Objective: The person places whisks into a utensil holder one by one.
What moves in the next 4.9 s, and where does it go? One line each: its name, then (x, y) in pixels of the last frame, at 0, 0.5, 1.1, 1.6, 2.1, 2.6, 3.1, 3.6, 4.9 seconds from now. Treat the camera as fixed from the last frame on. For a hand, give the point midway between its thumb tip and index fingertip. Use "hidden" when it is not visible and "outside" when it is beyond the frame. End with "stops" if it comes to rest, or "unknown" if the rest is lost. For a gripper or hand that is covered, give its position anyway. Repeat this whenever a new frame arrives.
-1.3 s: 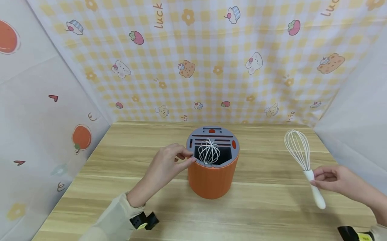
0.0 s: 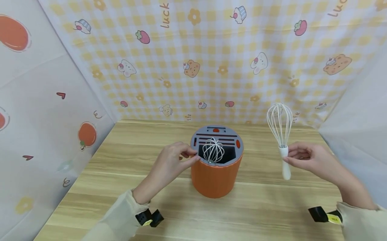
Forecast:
white whisk: (283, 141) (272, 130) (266, 117) (256, 111) (244, 110) (235, 115) (225, 130) (221, 133) hidden
right hand: (284, 157) (272, 147) (265, 137) (253, 131) (240, 130) (226, 128) (227, 145) (226, 147) unknown

